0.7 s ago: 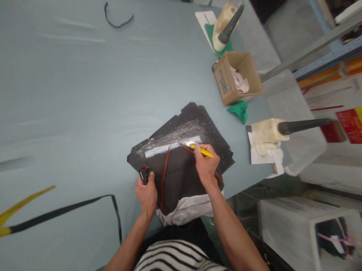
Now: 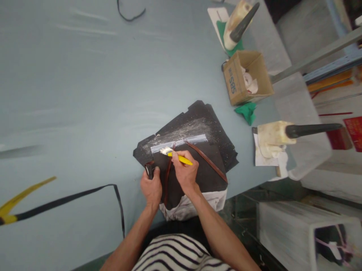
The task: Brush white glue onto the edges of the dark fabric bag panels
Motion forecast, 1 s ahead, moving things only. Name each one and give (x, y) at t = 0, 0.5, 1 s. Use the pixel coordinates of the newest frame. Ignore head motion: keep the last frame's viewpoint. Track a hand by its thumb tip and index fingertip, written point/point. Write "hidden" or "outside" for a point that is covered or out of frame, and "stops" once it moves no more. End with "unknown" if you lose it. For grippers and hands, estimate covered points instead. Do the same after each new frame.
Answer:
yellow-handled glue brush: (176, 157) (182, 165) (238, 169)
left hand: (157, 167)/(155, 167) (157, 167)/(156, 169) (159, 174)/(154, 173)
right hand: (172, 154)/(171, 157) (181, 162)/(180, 165) (244, 166)/(236, 168)

